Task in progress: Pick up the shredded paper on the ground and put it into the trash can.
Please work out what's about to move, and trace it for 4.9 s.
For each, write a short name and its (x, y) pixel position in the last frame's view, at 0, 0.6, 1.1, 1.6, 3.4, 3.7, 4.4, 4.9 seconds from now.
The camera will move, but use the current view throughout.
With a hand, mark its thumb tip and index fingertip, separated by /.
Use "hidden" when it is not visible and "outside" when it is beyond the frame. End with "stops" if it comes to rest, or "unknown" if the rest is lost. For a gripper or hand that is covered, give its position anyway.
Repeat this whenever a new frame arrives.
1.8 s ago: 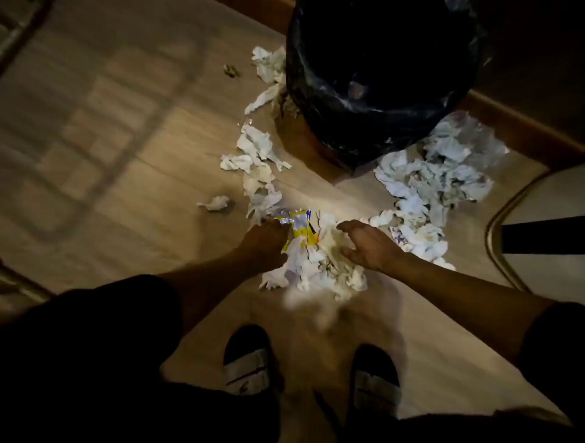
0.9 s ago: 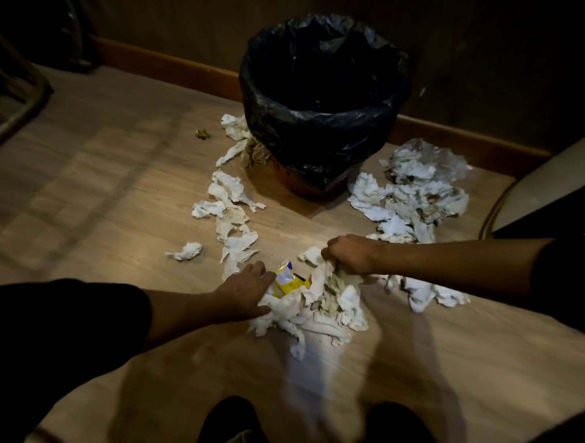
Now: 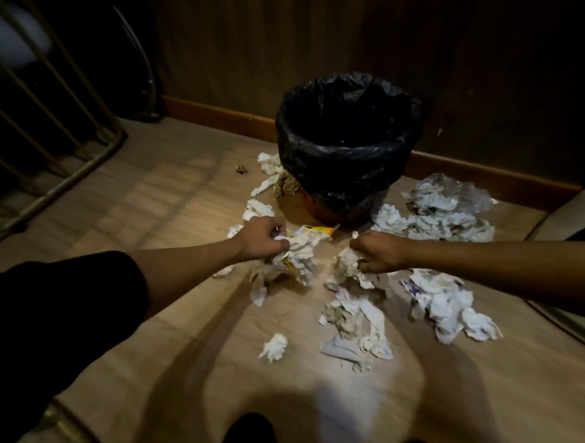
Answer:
crumpled paper with yellow wrapper: (294, 251) (318, 44) (330, 136) hidden hidden hidden hidden hidden
bunch of crumpled white paper: (350, 265) (378, 95) (388, 89) (353, 143) hidden hidden hidden hidden
bunch of white and beige paper: (356, 327) (356, 327) (356, 327) (356, 327) hidden hidden (309, 276) (256, 252)
handful of white paper scraps: (273, 348) (273, 348) (273, 348) (273, 348) (283, 346) (275, 326) (259, 286) (220, 267)
left hand: (286, 244)/(281, 241) (303, 65)/(298, 73) (327, 113)/(316, 107) (360, 184)/(365, 180) (278, 362)/(290, 338) unknown
right hand: (358, 264)/(363, 256) (386, 88)/(387, 98) (396, 80)/(398, 78) (425, 114)/(419, 116) unknown

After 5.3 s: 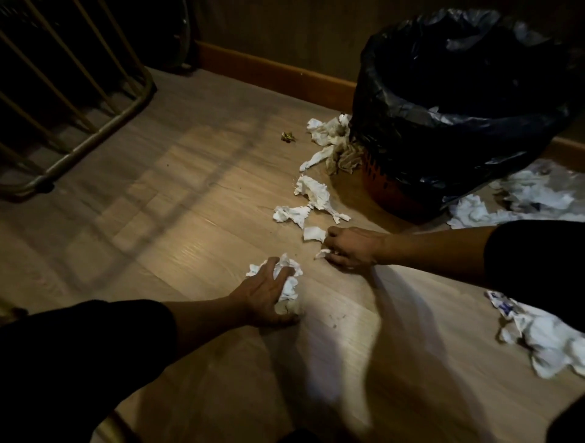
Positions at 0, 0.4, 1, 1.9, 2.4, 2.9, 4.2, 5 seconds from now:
bunch of white and beige paper: (318, 239) (329, 208) (356, 242) (537, 45) (499, 109) hidden hidden hidden
handful of white paper scraps: (282, 277) (283, 244) (292, 240) (430, 35) (425, 79) (432, 113) stops
wad of stained paper scraps: (315, 194) (315, 194) (315, 194) (315, 194) (315, 194) (315, 194) hidden (336, 195)
left hand: (302, 318)/(292, 268) (291, 245)/(282, 237) (292, 249)/(282, 236) outside/(455, 6) outside (345, 65)/(348, 72) (263, 165)/(255, 158) (284, 178)/(296, 149)
right hand: (328, 257)/(333, 250) (330, 212)/(324, 185) (365, 242)/(369, 236) (543, 39)/(533, 58) outside (502, 59)/(484, 76) (327, 196)/(316, 176) (331, 215)/(331, 198)

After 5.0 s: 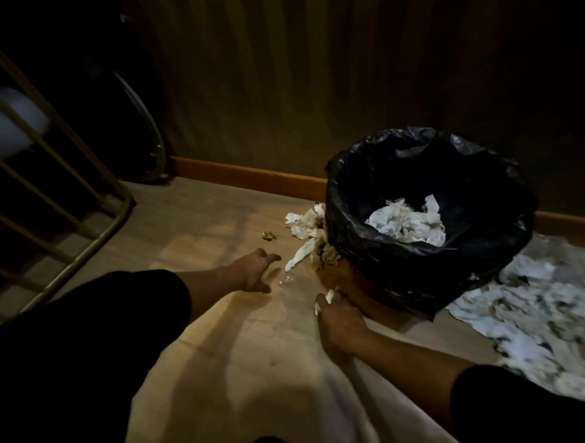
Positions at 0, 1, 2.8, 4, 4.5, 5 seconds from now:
clump of torn white tissue: (305, 230) (305, 230) (297, 221) (255, 246) (246, 264) (243, 253)
wad of stained paper scraps: (325, 300) (314, 254) (310, 263) (305, 256) (278, 251) (265, 225)
left hand: (270, 291)/(277, 256) (271, 269)/(270, 266) (304, 234)/(311, 222) (250, 238)/(256, 231) (252, 283)/(252, 258) (245, 265)/(238, 240)
right hand: (325, 322)/(321, 301) (303, 260)/(308, 251) (299, 269)/(309, 263) (300, 261)/(307, 254) (264, 257)/(276, 244) (265, 232)/(264, 215)

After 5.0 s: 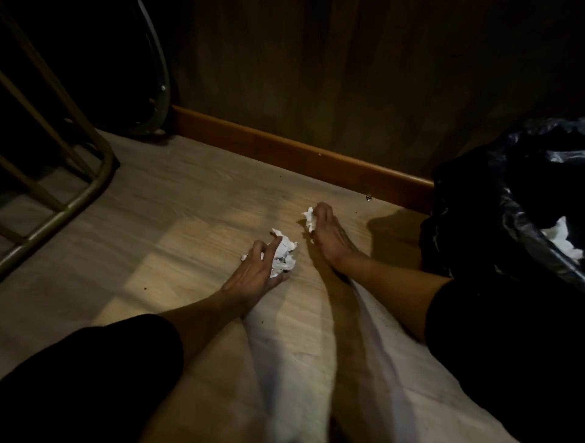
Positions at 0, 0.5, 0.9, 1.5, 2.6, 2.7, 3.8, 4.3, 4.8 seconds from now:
clump of torn white tissue: (281, 254) (279, 255) (289, 233) (493, 87) outside outside hidden hidden hidden
wad of stained paper scraps: (310, 220) (323, 264) (330, 276) outside outside outside hidden hidden hidden
left hand: (289, 274)/(279, 238) (280, 264)/(276, 253) (292, 246)/(286, 233) (503, 108)/(497, 79) outside (546, 138)/(540, 140) (276, 271)/(278, 270) (275, 267)/(275, 265) (277, 272)/(278, 269)
right hand: (313, 230)/(314, 208) (333, 273)/(329, 265) (335, 282)/(343, 276) outside outside outside unknown

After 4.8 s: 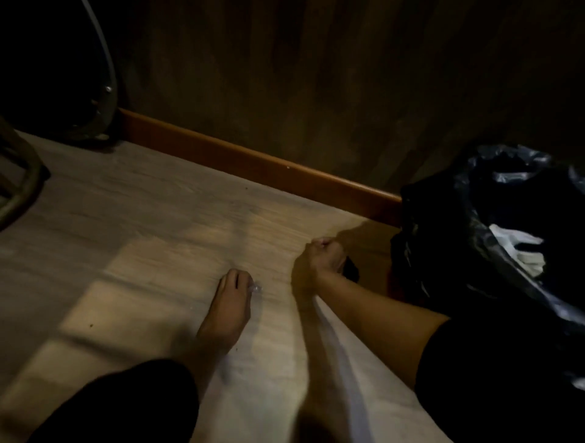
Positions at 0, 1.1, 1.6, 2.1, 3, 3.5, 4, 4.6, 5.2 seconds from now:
large bundle of shredded white paper: hidden outside outside outside (571, 397) outside outside outside (584, 277)
left hand: (250, 291)/(250, 288) outside outside outside (550, 403)/(537, 383) outside outside outside outside
right hand: (320, 249)/(315, 247) outside outside outside outside outside outside outside outside

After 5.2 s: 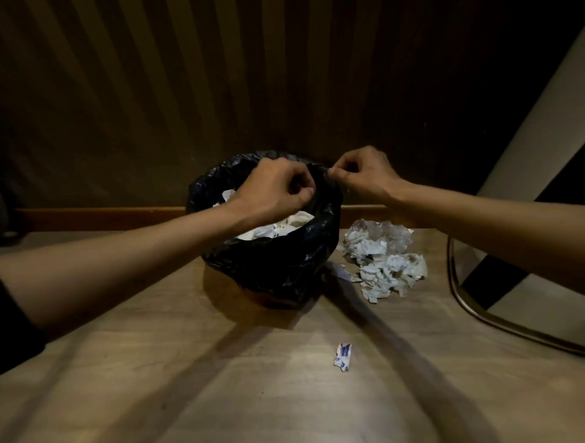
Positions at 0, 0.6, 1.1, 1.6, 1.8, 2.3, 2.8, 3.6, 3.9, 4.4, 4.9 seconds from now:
shredded paper with clear plastic: (384, 258) (384, 258) (384, 258) (380, 259) (380, 260) (378, 259) (387, 265) (394, 282) (396, 240) (387, 165) (303, 156)
left hand: (310, 186)/(312, 187) (346, 353)/(358, 336) (350, 357)/(355, 350) (365, 280)/(362, 279) (371, 286)/(368, 282) (372, 307)/(368, 296) (364, 302)/(357, 295) (374, 296)/(371, 286) (384, 257)/(379, 249) (359, 159)/(343, 145) (259, 189)/(255, 172)
right hand: (333, 169)/(333, 175) (408, 277)/(409, 280) (413, 286)/(416, 282) (395, 276)/(402, 264) (405, 285)/(408, 276) (403, 262)/(396, 227) (409, 279)/(417, 272) (417, 288)/(423, 282) (418, 248)/(424, 244) (430, 185)/(435, 181) (346, 159)/(349, 148)

